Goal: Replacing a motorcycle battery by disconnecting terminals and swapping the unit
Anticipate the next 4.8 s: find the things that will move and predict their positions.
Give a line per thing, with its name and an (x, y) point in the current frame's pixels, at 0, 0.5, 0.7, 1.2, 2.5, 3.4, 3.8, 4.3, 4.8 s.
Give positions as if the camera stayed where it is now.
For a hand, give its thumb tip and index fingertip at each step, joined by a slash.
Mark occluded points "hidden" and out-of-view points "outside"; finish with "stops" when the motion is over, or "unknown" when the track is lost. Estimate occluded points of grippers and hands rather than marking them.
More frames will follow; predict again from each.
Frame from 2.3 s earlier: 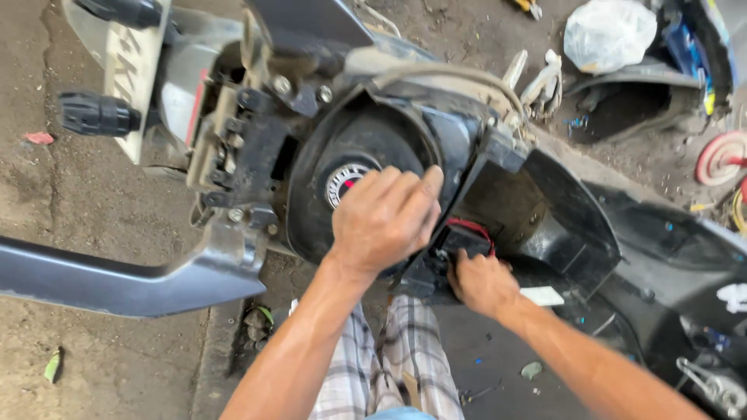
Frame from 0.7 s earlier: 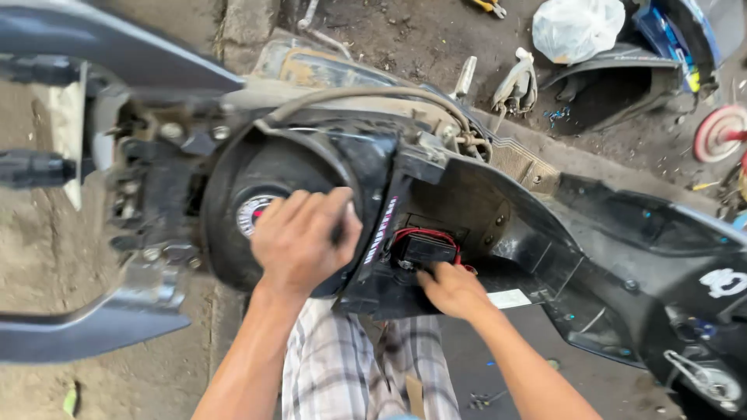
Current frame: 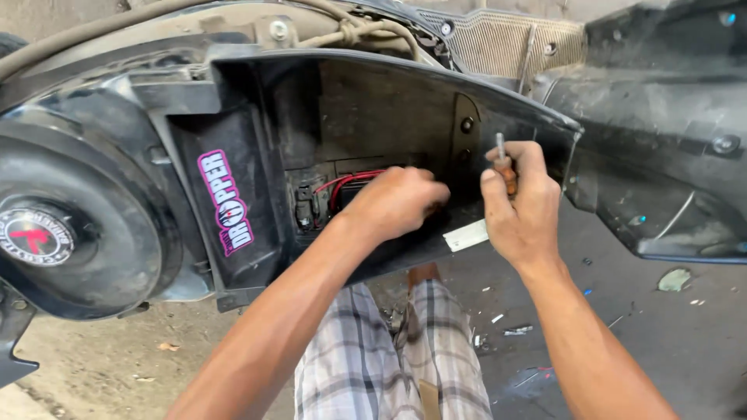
stubby orange-handled screwdriver: (505, 169) (444, 176) (445, 164) (439, 189) (440, 174) (435, 195) (439, 187) (446, 183) (445, 189)
red battery cable with terminal boot: hidden hidden hidden (421, 201) (424, 200) (424, 194) (420, 174) stops
small silver terminal bolt: hidden (413, 175) (418, 166) (412, 208) (420, 209) hidden hidden hidden hidden
left hand: (429, 204)/(438, 204) (418, 180)/(419, 170) (415, 171)/(413, 167) (409, 208)/(407, 189) (416, 213)/(407, 202) (409, 206)/(411, 192) (402, 221)/(402, 221) (410, 212)/(416, 209) (405, 221)/(412, 210)
right hand: (494, 172)/(494, 159) (436, 181)/(425, 164) (430, 177)/(427, 166) (413, 214)/(417, 194) (427, 194)/(429, 188) (434, 207)/(440, 206) (435, 202)/(449, 208) (438, 198)/(460, 208) (437, 206)/(460, 213)

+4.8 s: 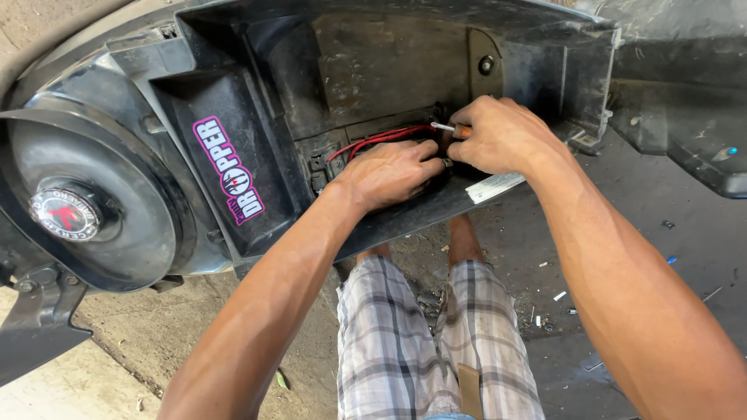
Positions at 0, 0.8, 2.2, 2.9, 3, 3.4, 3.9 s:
stubby orange-handled screwdriver: (456, 131) (459, 130) (465, 121) stops
red battery cable with terminal boot: (430, 129) (434, 130) (441, 125) stops
left hand: (424, 182)/(431, 170) (409, 183)/(419, 184) (430, 180)/(443, 176) (425, 180)/(439, 178) (425, 180)/(435, 180) stops
right hand: (451, 153)/(476, 155) (451, 150)/(476, 157) (455, 136)/(484, 148) (454, 132)/(480, 148) (455, 132)/(481, 146) (455, 132)/(483, 147) (451, 137)/(481, 148)

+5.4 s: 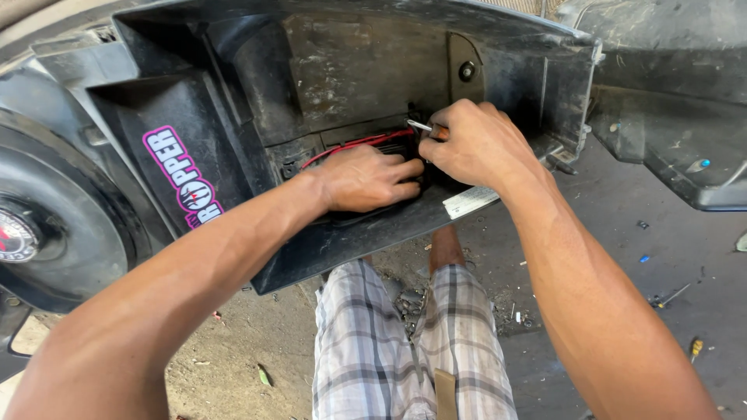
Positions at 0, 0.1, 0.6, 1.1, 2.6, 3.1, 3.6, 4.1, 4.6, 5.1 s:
red battery cable with terminal boot: (410, 133) (409, 133) (411, 133) (409, 137) (426, 152) (428, 151) (429, 153) (429, 154) (434, 168) (430, 165)
left hand: (401, 188)/(415, 185) (400, 191)/(409, 187) (405, 183)/(413, 180) (402, 184)/(404, 183) (402, 185)/(407, 183) (404, 185)/(406, 182) (397, 186)/(401, 187) (386, 189)/(401, 187) (404, 175)/(406, 164) (426, 170)/(419, 159)
right hand: (420, 147)/(450, 161) (422, 149)/(453, 161) (423, 146)/(455, 159) (426, 160)/(446, 163) (438, 165)/(447, 162) (444, 157)/(449, 164) (443, 157)/(450, 162) (440, 155)/(448, 162) (433, 156)/(446, 156) (424, 151)/(438, 153)

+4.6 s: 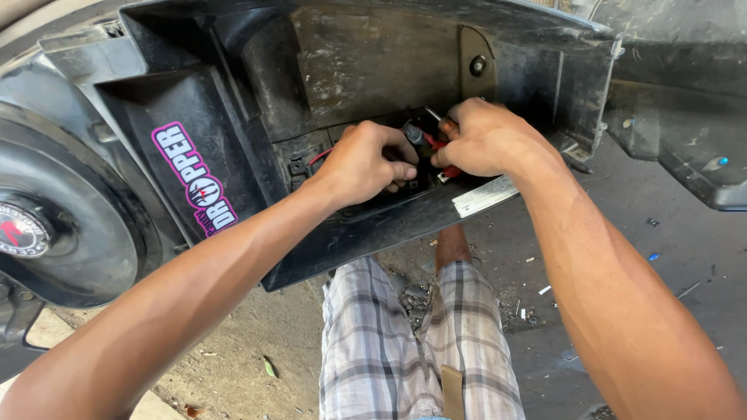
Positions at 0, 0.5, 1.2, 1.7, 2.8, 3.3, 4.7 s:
stubby orange-handled screwdriver: (445, 124) (445, 115) (454, 101) (455, 100) (435, 124) (430, 123) (411, 135)
red battery cable with terminal boot: (447, 168) (443, 165) (433, 158) (431, 155) (428, 163) (425, 167) (412, 154)
left hand: (416, 174)/(418, 163) (439, 170)/(432, 158) (423, 164)/(423, 156) (417, 159)/(422, 155) (414, 170)/(414, 166) (406, 182)/(401, 178) (404, 185)/(394, 170)
right hand: (447, 156)/(459, 156) (438, 151)/(452, 153) (429, 144)/(440, 129) (428, 148)/(437, 130) (435, 172)/(445, 150) (434, 175)/(443, 153) (444, 157)/(437, 151)

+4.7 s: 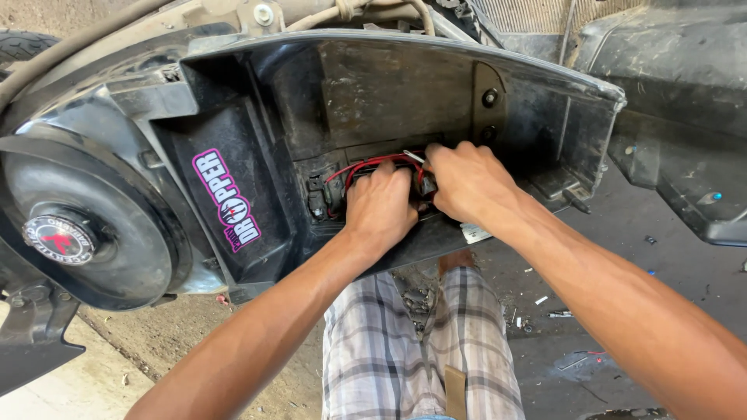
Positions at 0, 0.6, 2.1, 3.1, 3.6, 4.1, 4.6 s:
stubby orange-handled screwdriver: (421, 162) (426, 213) (433, 186) (416, 211) (419, 210) (407, 213) (395, 216)
red battery cable with terminal boot: (421, 178) (429, 193) (416, 194) (426, 196) (421, 197) (417, 197) (441, 192)
left hand: (412, 207)/(403, 192) (397, 204)/(405, 179) (424, 166)/(446, 145) (421, 191)/(439, 183) (416, 179)/(427, 185) (411, 177)/(429, 181) (441, 164)/(456, 159)
right hand: (451, 184)/(445, 177) (428, 224)/(438, 210) (425, 186)/(438, 192) (426, 228)/(425, 205) (433, 227)/(425, 206) (397, 232)/(417, 221) (415, 242)/(397, 218)

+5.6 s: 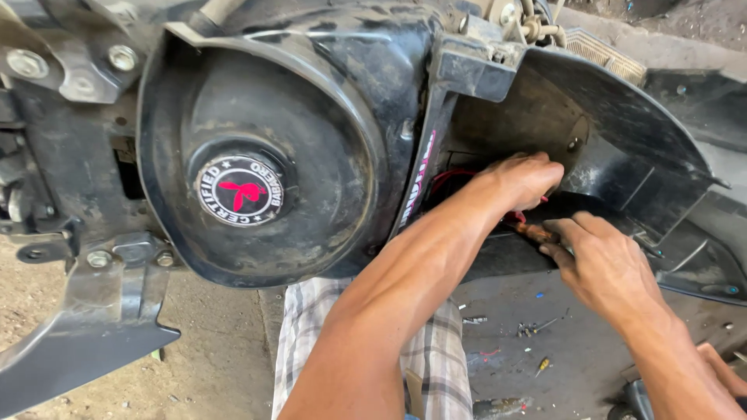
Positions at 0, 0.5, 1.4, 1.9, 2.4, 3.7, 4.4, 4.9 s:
stubby orange-handled screwdriver: (533, 232) (524, 232) (533, 234) (534, 236) (525, 243) (520, 235) (520, 240) (526, 240)
left hand: (538, 195)/(553, 188) (535, 197)/(548, 197) (536, 196)/(555, 192) (536, 198)/(549, 190) (526, 247)/(520, 237) (527, 221)/(529, 226) stops
right hand: (547, 246)/(555, 233) (532, 242)/(546, 239) (528, 249)/(556, 241) (544, 243)/(569, 250) (529, 236)/(557, 249) (521, 239)/(562, 269) (522, 242)/(546, 258) (524, 253)/(551, 247)

